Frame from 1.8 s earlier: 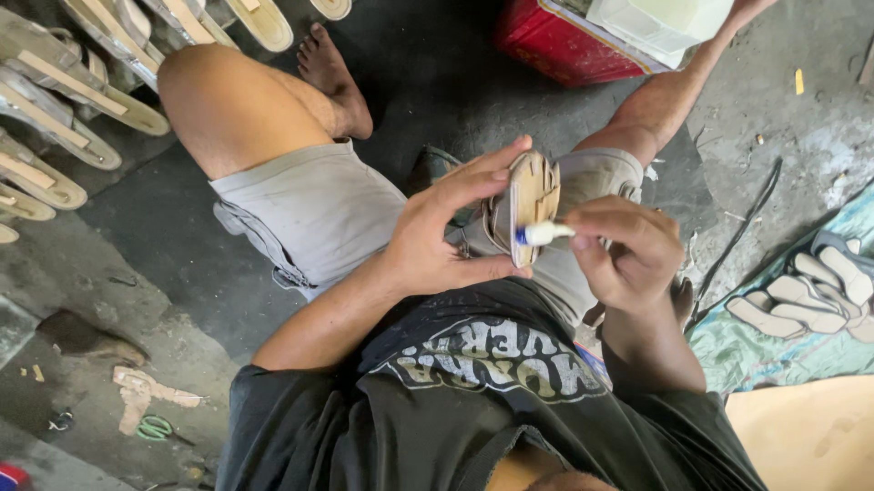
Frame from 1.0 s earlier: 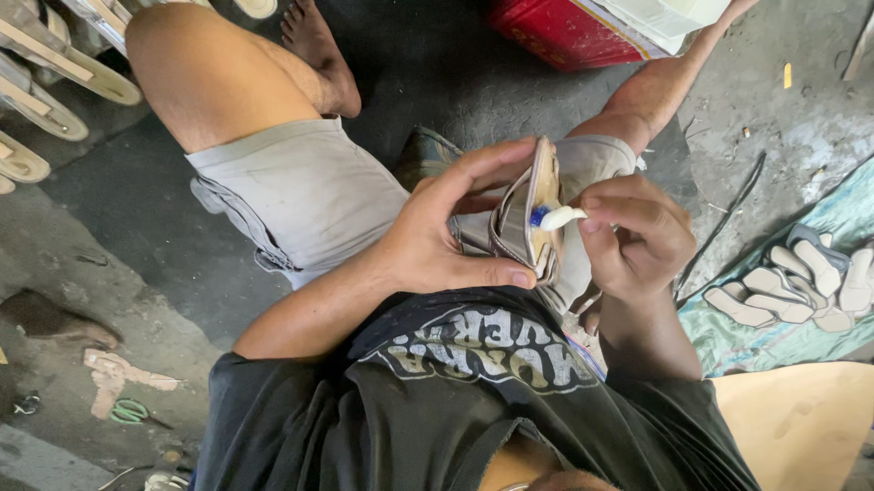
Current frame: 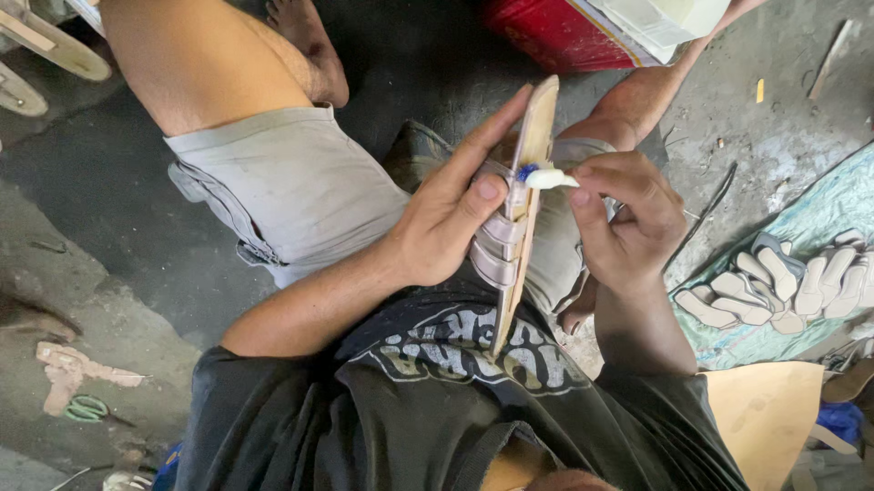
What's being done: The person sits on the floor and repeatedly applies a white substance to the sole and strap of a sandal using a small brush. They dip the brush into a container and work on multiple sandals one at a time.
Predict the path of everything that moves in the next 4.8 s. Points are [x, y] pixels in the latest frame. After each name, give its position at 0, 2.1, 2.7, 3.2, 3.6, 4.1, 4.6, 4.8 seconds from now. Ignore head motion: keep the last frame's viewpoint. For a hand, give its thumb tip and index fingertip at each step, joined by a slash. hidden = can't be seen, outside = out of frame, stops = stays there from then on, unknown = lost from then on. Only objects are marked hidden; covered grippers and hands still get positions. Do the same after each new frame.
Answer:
strappy sandal with tan sole: [518, 211] [474, 187] [519, 201] [517, 208] [526, 219] [529, 207] [528, 191] [516, 181]
white toothbrush with blue bristles: [563, 179] hidden [552, 193] [557, 229] [565, 214] [565, 230] [565, 237] [570, 261]
left hand: [496, 183]/[507, 105] [454, 160]/[447, 80] [506, 220]/[498, 122] [503, 200]/[489, 107] [514, 218]/[506, 122] [521, 270]/[503, 113] [526, 252]/[488, 85] [513, 222]/[468, 75]

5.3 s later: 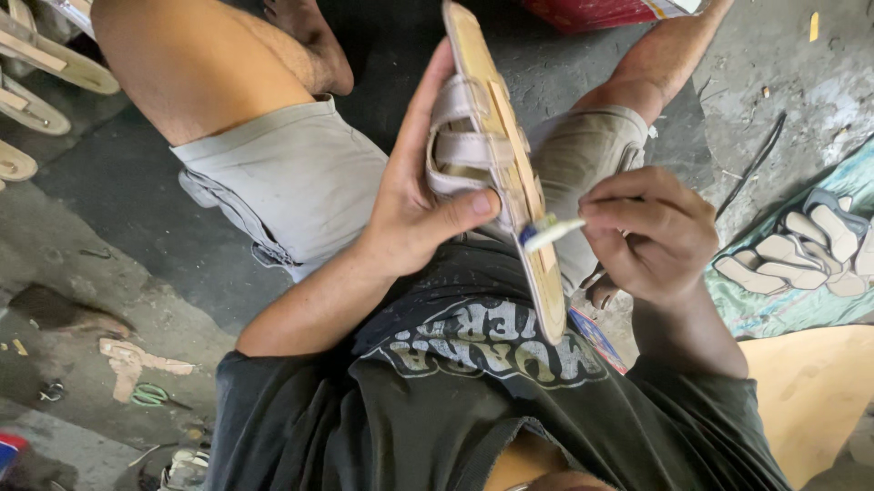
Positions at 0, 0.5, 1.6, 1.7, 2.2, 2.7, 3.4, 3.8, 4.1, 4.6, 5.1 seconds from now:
strappy sandal with tan sole: [501, 169] [507, 181] [482, 109] [473, 114] [469, 122] [507, 141] [494, 120] [497, 126] [523, 174] [524, 194] [506, 188]
white toothbrush with blue bristles: [568, 226] [678, 217] hidden hidden [691, 35] [544, 161] [546, 217] [549, 212] [603, 87] [603, 114] [579, 142]
left hand: [493, 207]/[441, 64] [481, 185]/[443, 68] [493, 167]/[454, 64] [495, 175]/[453, 77] [493, 157]/[441, 102] [505, 173]/[482, 173] [495, 137]/[484, 118] [497, 161]/[481, 95] [500, 217]/[518, 127] [501, 228]/[528, 125] [487, 215]/[510, 101]
right hand: [586, 216]/[594, 209] [609, 211]/[615, 182] outside outside [716, 56]/[709, 34] [565, 180]/[561, 163] [559, 221]/[564, 212] [561, 213]/[565, 201] [613, 121]/[623, 98] [621, 126]/[633, 111] [591, 144]/[605, 138]

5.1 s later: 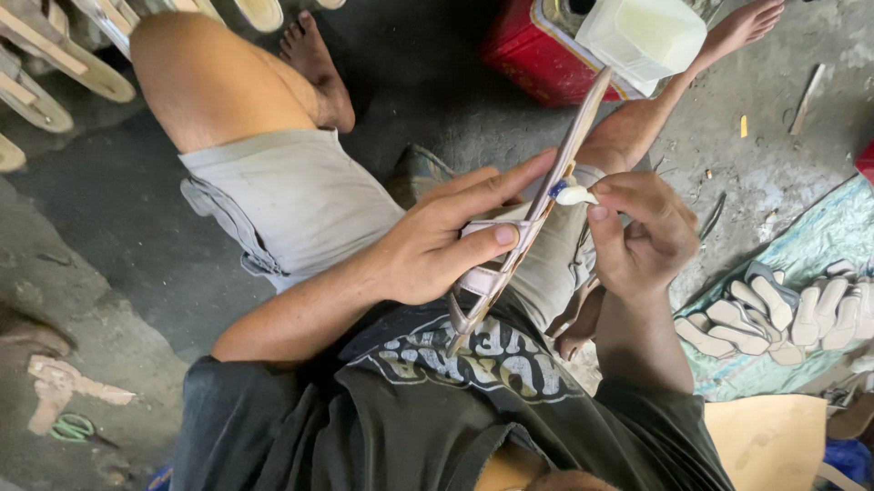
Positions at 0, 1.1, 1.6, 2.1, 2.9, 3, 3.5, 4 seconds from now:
strappy sandal with tan sole: [534, 218] [521, 190] [487, 166] [469, 141] [514, 148] [514, 151] [522, 161] [523, 165]
white toothbrush with blue bristles: [584, 195] [546, 231] [701, 105] [641, 152] [538, 233] [542, 245] [544, 238] [542, 257]
left hand: [517, 238]/[544, 151] [504, 204]/[509, 123] [471, 154]/[470, 108] [451, 167]/[450, 107] [503, 208]/[491, 126] [504, 209]/[493, 126] [508, 211]/[503, 134] [507, 202]/[505, 132]
right hand: [594, 197]/[605, 194] [557, 230]/[568, 223] [688, 105]/[694, 97] [728, 91]/[728, 85] [553, 232]/[561, 227] [556, 241]/[562, 235] [557, 237]/[563, 231] [555, 249]/[562, 243]

